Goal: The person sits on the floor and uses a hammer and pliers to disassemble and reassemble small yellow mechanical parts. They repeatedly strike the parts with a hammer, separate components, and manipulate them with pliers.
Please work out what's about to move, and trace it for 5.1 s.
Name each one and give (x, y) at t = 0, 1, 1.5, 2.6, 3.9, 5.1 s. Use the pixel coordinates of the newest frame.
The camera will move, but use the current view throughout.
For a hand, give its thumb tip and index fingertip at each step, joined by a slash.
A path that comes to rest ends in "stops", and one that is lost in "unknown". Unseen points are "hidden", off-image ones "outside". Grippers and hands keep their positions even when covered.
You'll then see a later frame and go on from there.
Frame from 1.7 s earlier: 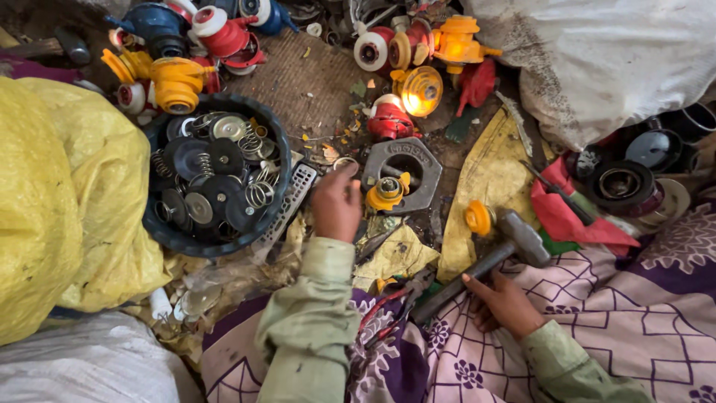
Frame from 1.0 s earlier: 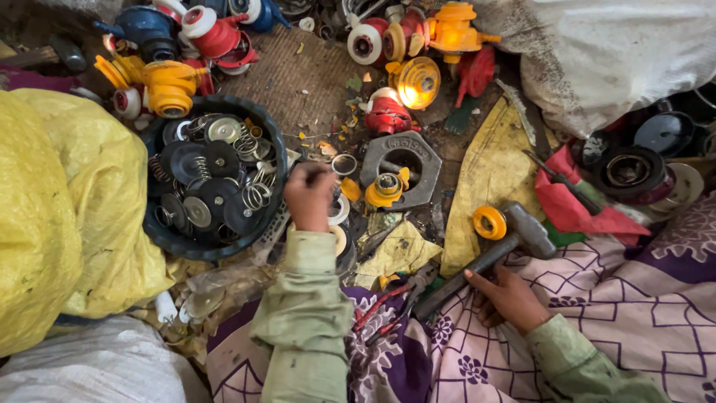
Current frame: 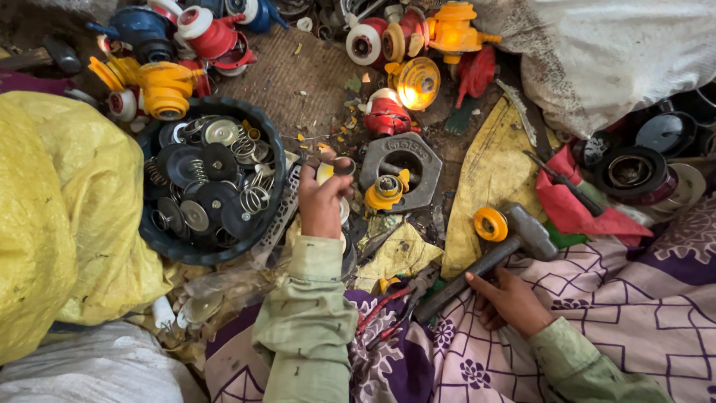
yellow regulator body with brass insert: (386, 190) (396, 193) (462, 244) (428, 200) (429, 201) (443, 207)
yellow plastic ring cap: (490, 224) (490, 224) (490, 224) (485, 223) (439, 259) (454, 285)
left hand: (343, 176)/(332, 160) (413, 206)/(381, 190) (456, 224)/(457, 241) (413, 220)/(422, 187) (432, 216)/(420, 207) (452, 223)/(429, 208)
right hand: (471, 277)/(479, 289) (469, 280)/(478, 291) (491, 261)/(486, 248) (492, 242)/(512, 224) (455, 268)/(456, 245) (457, 264)/(447, 260)

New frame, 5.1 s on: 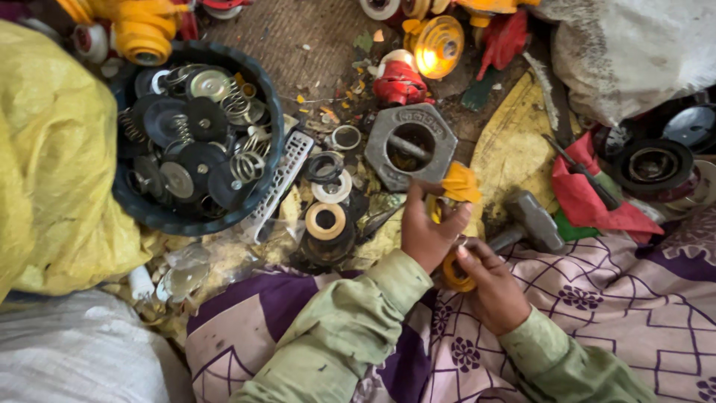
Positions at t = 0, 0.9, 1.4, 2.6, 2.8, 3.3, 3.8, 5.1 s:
yellow regulator body with brass insert: (454, 190) (457, 156) (471, 154) (505, 276) (514, 258) (558, 273) (560, 345) outside
yellow plastic ring cap: (458, 272) (360, 213) (315, 208) (327, 197) stops
small yellow plastic fragment: hidden hidden hidden (351, 221) (222, 298) hidden hidden hidden
left hand: (466, 208)/(442, 190) (463, 175)/(447, 167) (473, 178)/(462, 170) (329, 199)/(357, 194) (153, 286)/(188, 264) outside/(6, 295) (582, 386)/(527, 319) outside
right hand: (465, 251)/(453, 246) (337, 189)/(312, 179) (367, 232)/(357, 183) (519, 264)/(500, 259) (526, 250)/(510, 246) (580, 272)/(558, 255) (639, 345)/(564, 310) (572, 389)/(539, 393)

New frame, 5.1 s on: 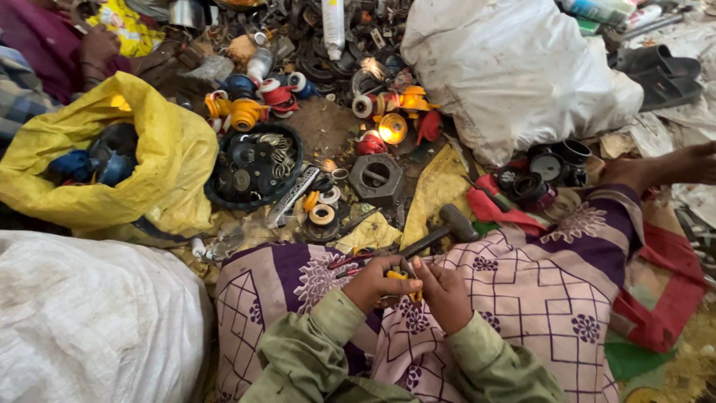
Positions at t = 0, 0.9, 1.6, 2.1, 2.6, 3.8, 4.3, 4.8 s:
yellow regulator body with brass insert: (405, 282) (395, 291) (376, 278) hidden hidden (376, 234) (388, 221) (392, 220)
left hand: (414, 282)/(413, 278) (384, 262)/(401, 281) (381, 275)/(376, 265) (581, 135)/(572, 131) (589, 143)/(584, 136) (364, 206)/(365, 216) (382, 215)/(384, 213) (380, 206)/(386, 220)
right hand: (419, 264)/(411, 285) (411, 285)/(419, 289) (401, 257)/(401, 275) (416, 253)/(414, 261) unknown

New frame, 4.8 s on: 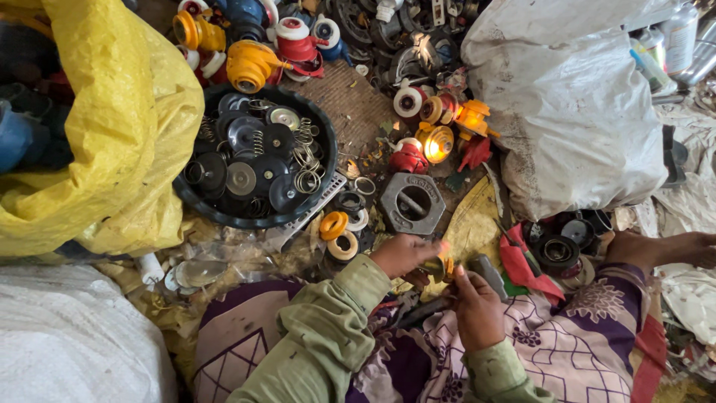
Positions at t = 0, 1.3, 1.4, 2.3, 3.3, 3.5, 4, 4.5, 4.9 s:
yellow regulator body with brass insert: (443, 263) (391, 234) (390, 234) (398, 239) (395, 235) (392, 237) (391, 237) (396, 240) (386, 232)
hammer: (481, 278) (484, 293) (482, 293) (445, 245) (463, 259) (429, 242) (448, 254) (467, 247) (457, 257)
left hand: (441, 249)/(434, 261) (395, 253)/(372, 229) (395, 253)/(371, 232) (404, 263)/(391, 260) (397, 257)/(378, 240) (395, 262)/(374, 241) (396, 257)/(376, 240) (400, 257)/(368, 232) (398, 254)/(369, 218)
right hand: (463, 270)/(451, 273) (484, 287)/(477, 290) (476, 294)/(470, 296) (436, 285)/(447, 266) (442, 286)/(450, 280) (423, 278)/(437, 260) (442, 288)/(442, 274) (452, 282)/(457, 269) (446, 292)/(456, 273)

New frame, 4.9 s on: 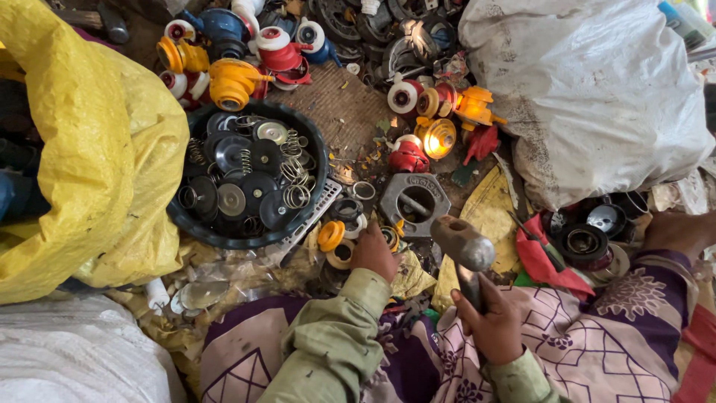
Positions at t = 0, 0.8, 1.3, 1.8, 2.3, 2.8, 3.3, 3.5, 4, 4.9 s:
yellow regulator body with brass insert: (392, 235) (391, 240) (400, 231) (399, 243) (427, 242) (489, 318) (528, 341) (535, 331) (562, 321) (608, 375)
hammer: (465, 256) (429, 250) (496, 277) (493, 276) (494, 273) (509, 276) stops
red-handled pliers: hidden hidden hidden hidden hidden hidden hidden hidden (413, 266) outside
left hand: (406, 256)/(372, 223) (398, 259)/(382, 236) (410, 250)/(385, 224) (388, 256)/(381, 244) (432, 263)/(412, 260) (450, 310)/(447, 276) (409, 305)/(400, 296) (411, 299)/(398, 290) (429, 278)/(422, 268) outside
right hand: (455, 294)/(466, 273) (428, 287)/(438, 269) (486, 286)/(479, 293) (483, 285)/(476, 291) (481, 282)/(470, 288) (517, 287)/(488, 288) (561, 323)/(534, 318) (567, 315)/(540, 311) (607, 322)/(580, 297) (653, 360)/(647, 319)

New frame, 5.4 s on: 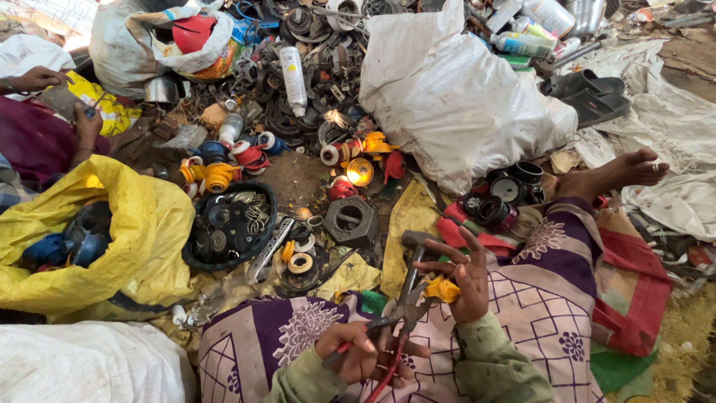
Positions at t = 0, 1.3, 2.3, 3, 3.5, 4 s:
yellow regulator body with brass insert: (441, 290) (428, 254) (402, 264) (402, 257) (419, 278) (411, 278)
red-handled pliers: (399, 318) (398, 310) (398, 304) (385, 301) (356, 290) (375, 310)
left hand: (366, 347)/(385, 347) (385, 358)/(405, 343) (389, 330)/(400, 340) (359, 313)/(371, 336) (350, 311)/(372, 329) (392, 311)/(398, 320)
right hand: (464, 264)/(462, 228) (454, 245)/(429, 233) (439, 253)/(392, 257) (453, 246)/(409, 245) (451, 258)/(419, 263) (429, 255)/(414, 258)

